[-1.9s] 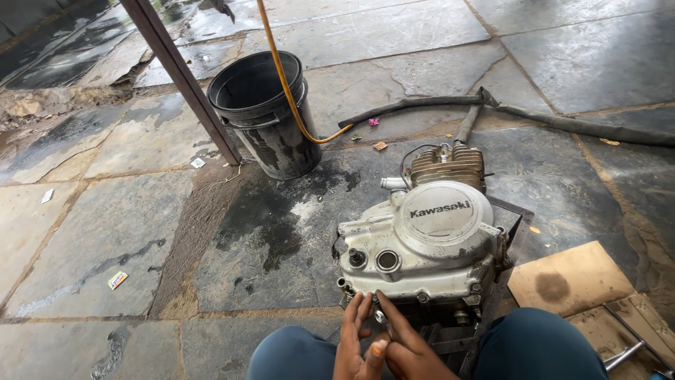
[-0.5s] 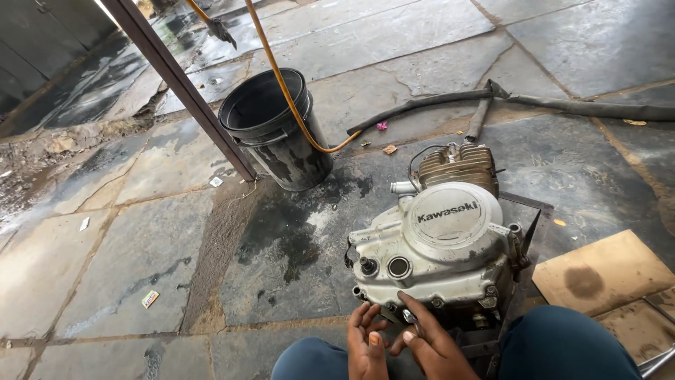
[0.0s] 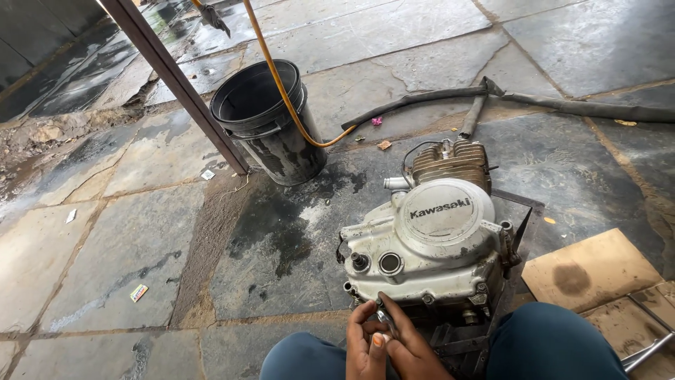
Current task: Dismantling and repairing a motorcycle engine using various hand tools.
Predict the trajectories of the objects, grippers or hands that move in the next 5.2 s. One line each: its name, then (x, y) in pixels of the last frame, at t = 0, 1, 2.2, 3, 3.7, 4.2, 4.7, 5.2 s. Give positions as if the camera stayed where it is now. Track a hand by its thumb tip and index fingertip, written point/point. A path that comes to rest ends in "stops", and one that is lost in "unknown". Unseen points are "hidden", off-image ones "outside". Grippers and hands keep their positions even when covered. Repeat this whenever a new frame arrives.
silver ring spanner: (383, 318) (394, 304) (386, 319) (391, 314) (395, 329) (389, 318) (393, 317) (396, 314)
left hand: (377, 334)/(367, 303) (371, 321)/(352, 285) (358, 327)/(350, 290) (351, 309)/(349, 282) (372, 308)/(354, 285) (379, 317)/(365, 298) (382, 307)/(373, 285) (380, 308)/(375, 292)
right hand: (387, 342)/(383, 300) (391, 325)/(388, 287) (384, 337)/(383, 295) (387, 337)/(386, 297) (389, 340)/(385, 300) (389, 332)/(383, 295) (390, 327)/(387, 291) (394, 328)/(391, 298)

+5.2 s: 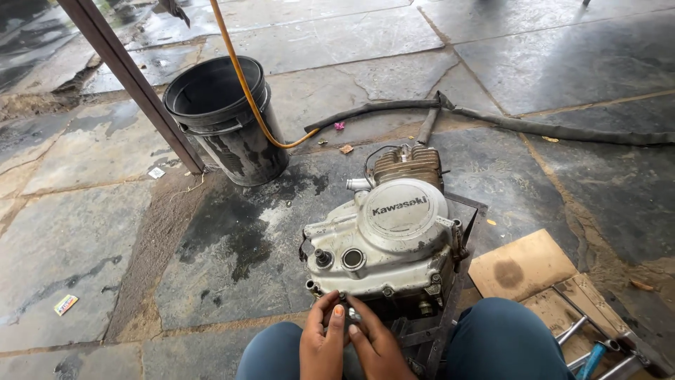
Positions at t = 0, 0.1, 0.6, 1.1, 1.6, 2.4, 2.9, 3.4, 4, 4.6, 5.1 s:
silver ring spanner: (353, 315) (351, 313) (345, 314) (349, 311) (333, 319) (346, 326) (344, 325) (344, 325) (349, 328) (349, 323) (339, 346)
small engine cover bolt: (343, 296) (341, 293) (336, 294) (335, 297) (320, 300) (337, 297) (336, 299) (337, 296) (340, 297) (340, 297) (334, 310)
left hand: (338, 309)/(333, 293) (339, 308)/(335, 290) (329, 303)/(333, 293) (320, 305)/(328, 299) (306, 309)/(312, 297) (327, 306)/(331, 296) (322, 304)/(330, 299) (321, 308)/(331, 297) (317, 314)/(334, 298) (316, 315)/(330, 304) (311, 329)/(327, 309)
right hand: (352, 328)/(349, 299) (349, 326)/(347, 294) (345, 326)/(341, 294) (347, 326)/(340, 298) (338, 325)/(333, 298) (345, 328)/(343, 299) (343, 330)/(344, 299) (342, 329)/(343, 293) (345, 331)/(346, 300) (345, 329)/(343, 296) (340, 342)/(344, 304)

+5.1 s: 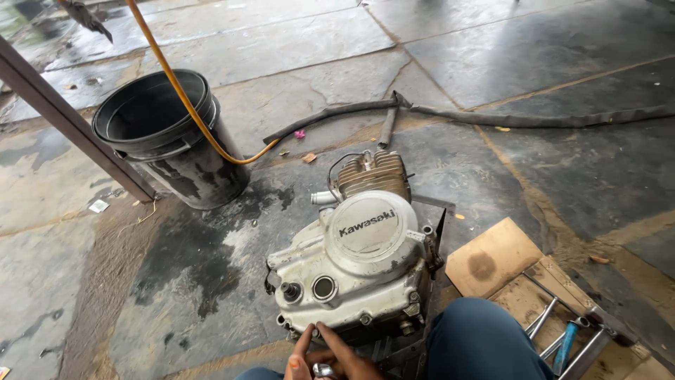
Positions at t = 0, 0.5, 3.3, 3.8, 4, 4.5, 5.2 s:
silver ring spanner: (323, 370) (326, 364) (566, 363) (421, 363) (407, 347) (412, 342) (433, 294)
small engine cover bolt: (314, 330) (316, 321) (303, 349) (303, 349) (303, 349) hidden hidden
right hand: (323, 367)/(325, 323) (323, 357)/(323, 314) outside outside (431, 378)/(439, 378) (443, 370)/(457, 365) (486, 288)/(475, 289)

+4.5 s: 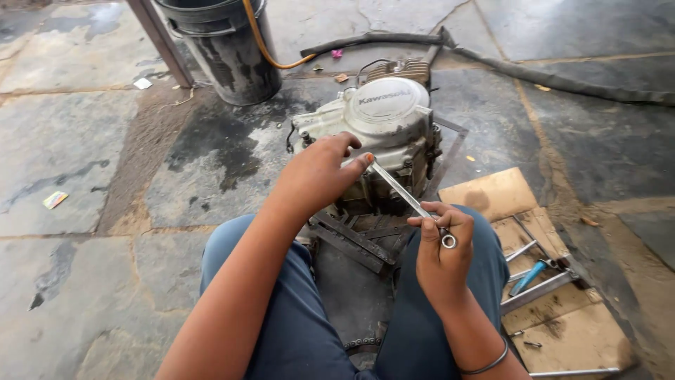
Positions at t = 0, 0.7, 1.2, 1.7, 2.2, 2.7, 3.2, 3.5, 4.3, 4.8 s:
silver ring spanner: (408, 198) (432, 177) (419, 207) (411, 131) (487, 129) (379, 149) (380, 156) (373, 162) (386, 145) (386, 150)
left hand: (366, 154)/(350, 145) (355, 170)/(363, 163) (354, 182)/(354, 181) (352, 189)/(354, 190) (359, 189)/(362, 184) (360, 192)/(361, 185) (358, 193)/(363, 182) (358, 186)/(359, 181) (353, 186)/(363, 177) (344, 190)/(355, 178)
right hand: (427, 218)/(439, 220) (476, 173)/(467, 175) (443, 216)/(438, 213) (430, 94)/(439, 83) (531, 73)/(516, 78) (373, 145)/(369, 150) (371, 157)/(372, 156) (365, 163)/(368, 159) (377, 142)/(380, 138) (376, 150)/(378, 144)

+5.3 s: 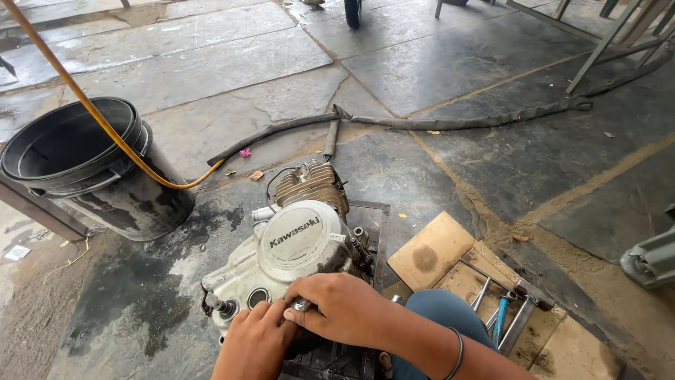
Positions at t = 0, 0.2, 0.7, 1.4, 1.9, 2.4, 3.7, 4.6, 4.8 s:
silver ring spanner: (301, 305) (300, 303) (302, 302) (302, 301) (304, 302) (302, 301) (285, 311) (281, 307) (285, 300)
left hand: (288, 337)/(288, 323) (298, 336)/(293, 320) (291, 333)/(292, 317) (297, 335)/(293, 313) (298, 334)/(292, 318) (298, 335)/(294, 318) (291, 337)/(294, 331) (296, 341)/(293, 325) (304, 337)/(300, 315)
right hand: (287, 317)/(291, 303) (287, 315)/(292, 302) (288, 313)/(293, 298) (289, 313)/(293, 298) (287, 313)/(290, 299) (287, 312)/(288, 296) (272, 323)/(276, 309) (266, 321)/(269, 304) (266, 311)/(272, 298)

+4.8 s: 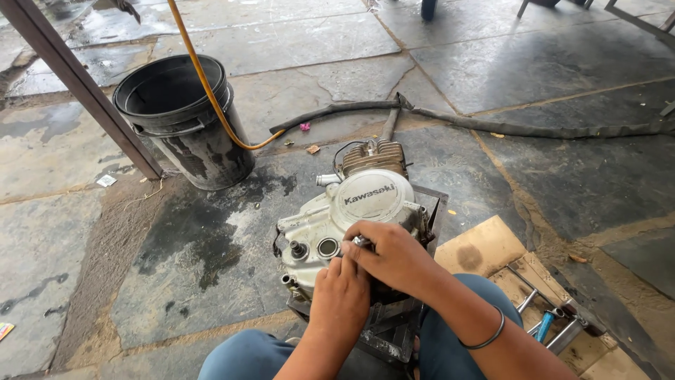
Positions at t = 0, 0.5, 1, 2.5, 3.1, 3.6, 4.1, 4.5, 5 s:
silver ring spanner: (361, 242) (404, 238) (393, 367) (357, 359) (442, 305) (428, 232) (441, 220) (442, 219) (431, 216)
left hand: (362, 284)/(360, 265) (375, 279)/(360, 275) (348, 324)/(319, 319) (341, 300)/(357, 279) (342, 310)/(351, 285) (352, 297)/(345, 277) (349, 291)/(352, 274) (346, 283)/(344, 273) (354, 293)/(349, 275)
right hand: (345, 246)/(348, 239) (434, 187)/(416, 197) (420, 329)/(387, 352) (353, 360)/(341, 340) (403, 279)/(381, 285) (424, 231)/(415, 236) (470, 207)/(452, 226) (478, 206)/(453, 225) (465, 201)/(439, 220)

